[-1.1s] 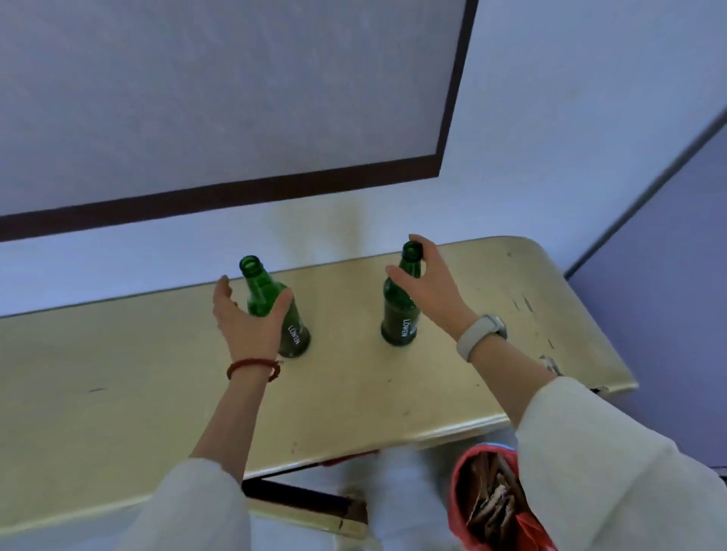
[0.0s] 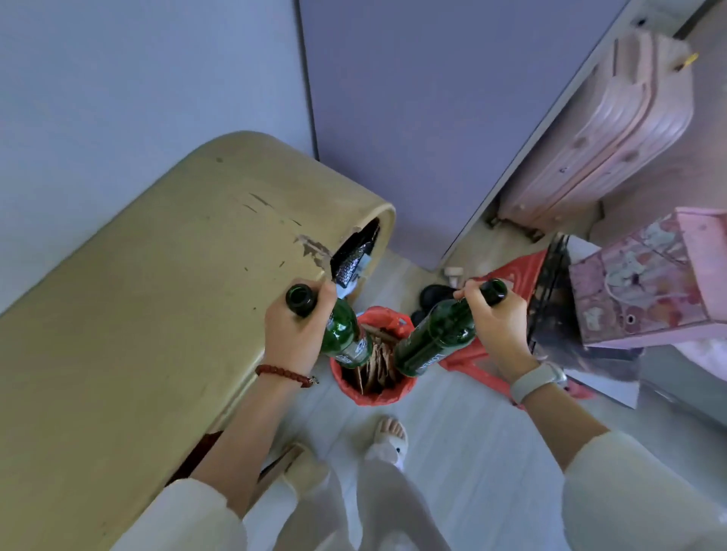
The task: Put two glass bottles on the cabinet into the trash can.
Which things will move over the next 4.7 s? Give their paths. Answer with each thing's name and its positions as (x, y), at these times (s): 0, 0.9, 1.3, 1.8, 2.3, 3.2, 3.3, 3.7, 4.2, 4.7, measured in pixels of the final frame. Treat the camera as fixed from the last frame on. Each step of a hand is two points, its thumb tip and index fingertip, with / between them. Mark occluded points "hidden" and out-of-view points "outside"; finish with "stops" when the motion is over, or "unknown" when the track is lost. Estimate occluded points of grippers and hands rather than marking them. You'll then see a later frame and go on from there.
green glass bottle: (336, 329) (370, 350) (356, 346) (356, 342) (352, 350) (373, 352) (374, 345) (370, 342) (390, 342) (382, 363)
green glass bottle: (443, 331) (405, 359) (400, 356) (397, 361) (387, 371) (401, 382) (397, 381) (397, 378) (406, 370) (405, 376)
left hand: (332, 286)/(333, 302) (377, 338)/(375, 339) (364, 340)/(363, 338) (369, 333)/(365, 336) (359, 342)/(359, 341) (398, 347)/(389, 352) (394, 331)/(386, 338) (376, 326)/(372, 332) (398, 330)/(394, 334) (399, 367)/(393, 365)
right hand: (469, 283)/(459, 298) (402, 362)/(404, 357) (400, 354)/(402, 351) (398, 363)/(398, 358) (386, 368)/(385, 364) (406, 380)/(406, 372) (407, 380)/(407, 374) (407, 375)/(408, 370) (417, 366)/(417, 362) (414, 368)/(412, 367)

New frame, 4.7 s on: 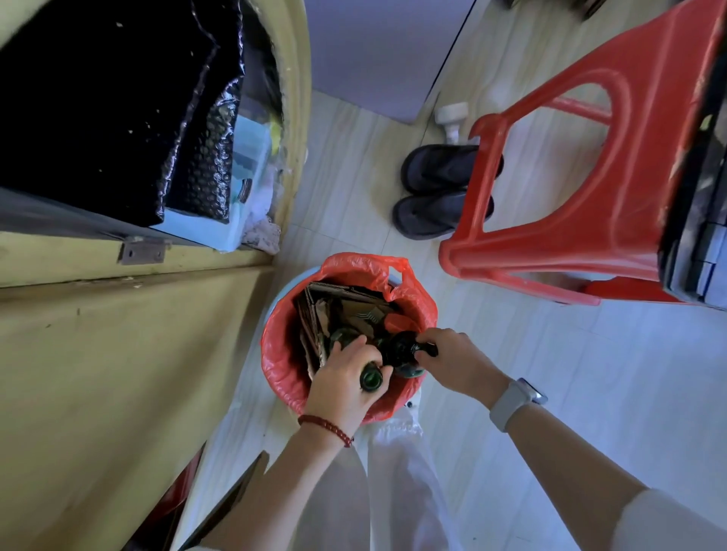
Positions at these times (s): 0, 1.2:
green glass bottle: (354, 356) (328, 346)
green glass bottle: (403, 351) (366, 336)
left hand: (389, 367)/(378, 365) (334, 344)/(301, 322)
right hand: (419, 344)/(413, 335) (346, 289)/(365, 273)

